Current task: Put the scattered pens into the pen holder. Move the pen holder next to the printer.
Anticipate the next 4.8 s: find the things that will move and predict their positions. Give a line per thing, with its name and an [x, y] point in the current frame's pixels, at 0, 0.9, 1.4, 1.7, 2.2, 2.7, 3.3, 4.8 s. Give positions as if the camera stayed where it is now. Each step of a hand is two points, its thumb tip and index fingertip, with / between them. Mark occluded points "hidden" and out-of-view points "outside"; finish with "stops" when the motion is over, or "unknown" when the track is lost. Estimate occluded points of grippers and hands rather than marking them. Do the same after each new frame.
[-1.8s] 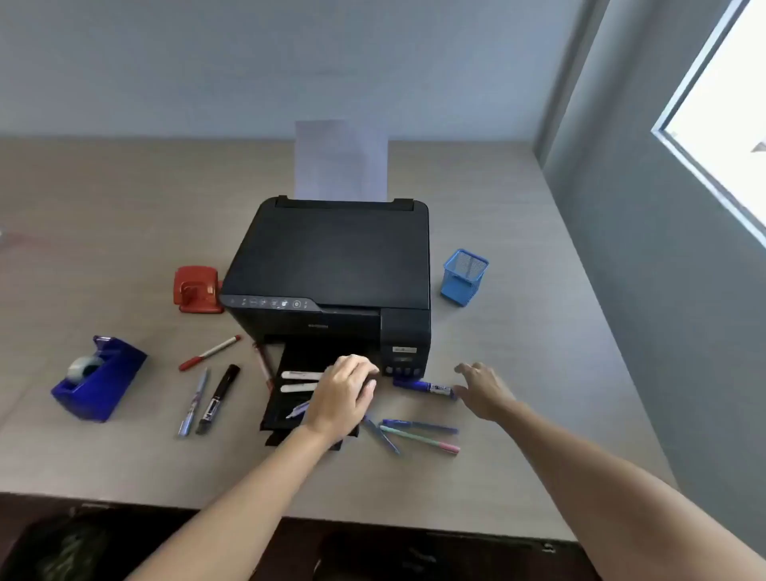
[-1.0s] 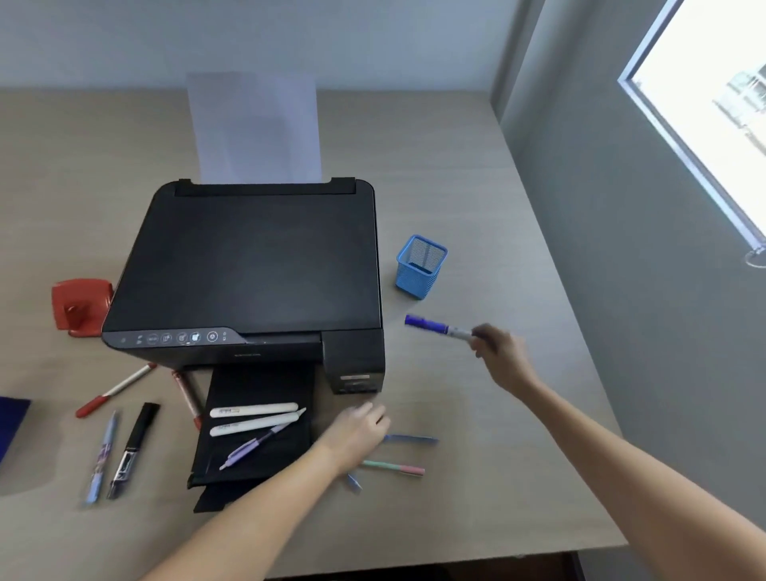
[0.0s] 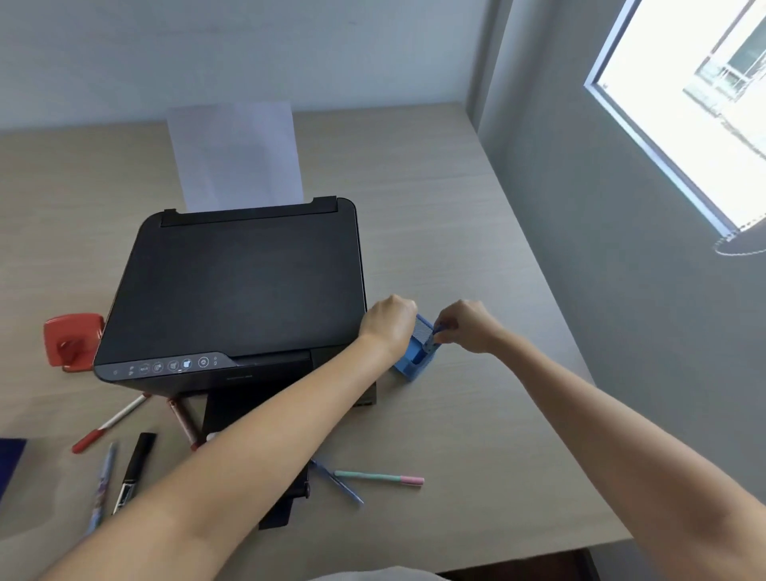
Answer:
blue pen: [337, 482] [317, 478] [422, 348] hidden hidden hidden hidden hidden
green and pink pen: [379, 477] [428, 446] [456, 332] [422, 327] [422, 327] [422, 327] [422, 327] hidden
pair of white highlighters: [247, 440] [247, 440] [247, 440] [247, 440] [271, 436] [251, 430] [322, 351] [407, 351]
purple pen: [250, 470] [250, 470] [250, 470] [250, 470] [250, 470] [254, 489] [476, 357] hidden
red and white pen: [110, 423] [110, 423] [110, 423] [110, 423] [110, 423] [110, 423] [110, 423] [128, 413]
red and white pen: [184, 423] [184, 423] [184, 423] [184, 423] [184, 423] [184, 423] hidden [170, 408]
left hand: [384, 325]/[399, 324] [346, 490]/[355, 487] [411, 327]/[406, 332] [412, 350]/[411, 337] [241, 465]/[244, 450] [198, 487]/[211, 460] [293, 374]/[309, 365] [95, 423]/[104, 405]
right hand: [436, 339]/[440, 334] [465, 448]/[471, 457] [482, 342]/[483, 342] [481, 350]/[471, 337] [337, 475]/[333, 477] [279, 467]/[277, 460] [465, 354]/[469, 360] [172, 435]/[156, 412]

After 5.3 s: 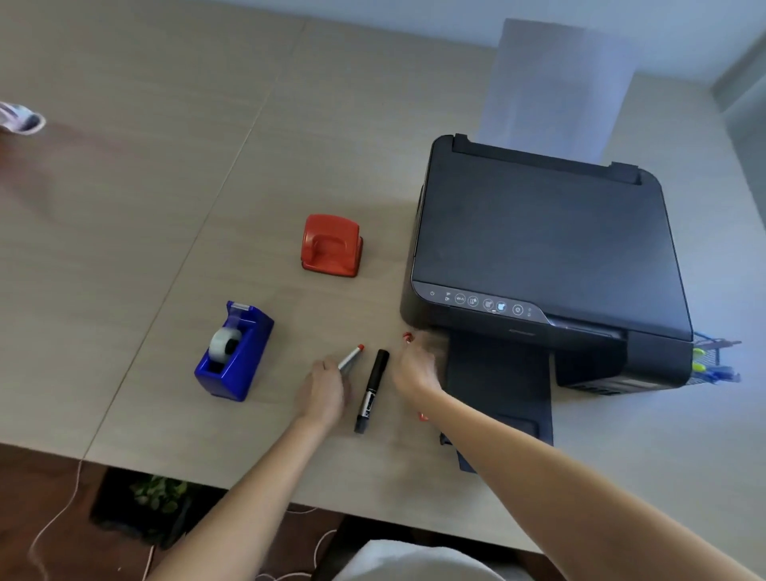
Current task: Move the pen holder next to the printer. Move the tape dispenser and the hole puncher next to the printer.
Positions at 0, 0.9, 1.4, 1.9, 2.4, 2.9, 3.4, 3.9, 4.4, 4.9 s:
red and white pen: [346, 361] [600, 275] [723, 301] hidden hidden hidden hidden hidden hidden hidden
red and white pen: [413, 365] [720, 359] [753, 352] [712, 343] hidden hidden hidden hidden hidden hidden
light blue patterned pen: [411, 369] [624, 289] [742, 310] hidden hidden hidden hidden hidden hidden hidden
black marker: [372, 391] [737, 354] [758, 346] [711, 339] [688, 269] stops
blue mesh pen holder: [710, 361] [710, 361] [710, 361] [710, 361] [711, 333] [706, 286] [717, 292] stops
blue tape dispenser: [235, 351] [235, 351] [235, 351] [235, 351] [235, 351] [235, 351] [235, 351] [217, 355] [253, 344] [303, 253]
red hole puncher: [332, 246] [332, 246] [332, 246] [332, 246] [332, 246] [332, 246] [332, 246] [332, 246] [328, 255] [396, 158]
left hand: [338, 373]/[331, 370] [610, 277]/[634, 282] [736, 321]/[736, 317] [700, 315]/[681, 307] [668, 295]/[694, 321] [669, 261]/[702, 279] [739, 166]/[698, 186] [289, 312]/[256, 307] [241, 360]/[223, 359] [326, 270]/[295, 284]
right hand: [405, 354]/[410, 342] [740, 341]/[750, 341] outside [738, 334]/[723, 334] [746, 315]/[702, 323] [734, 264]/[672, 278] outside/[740, 176] [392, 191]/[386, 193] [340, 248]/[353, 249] [414, 153]/[430, 148]

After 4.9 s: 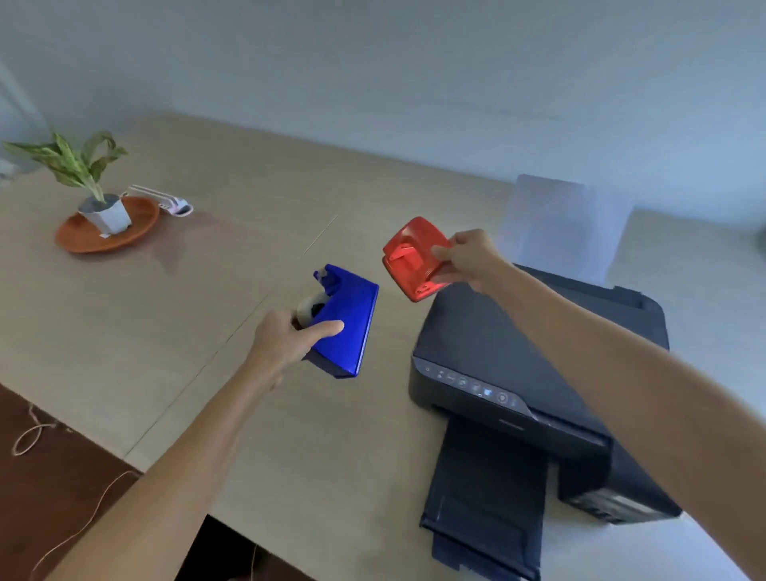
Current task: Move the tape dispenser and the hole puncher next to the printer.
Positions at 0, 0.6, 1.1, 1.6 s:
blue tape dispenser: [340, 321] [727, 460] [633, 499] [624, 497]
red hole puncher: [418, 259] outside outside outside
left hand: [343, 327]/[320, 334] outside [752, 555]/[714, 520] [747, 551]/[691, 506]
right hand: [431, 257]/[443, 255] outside outside outside

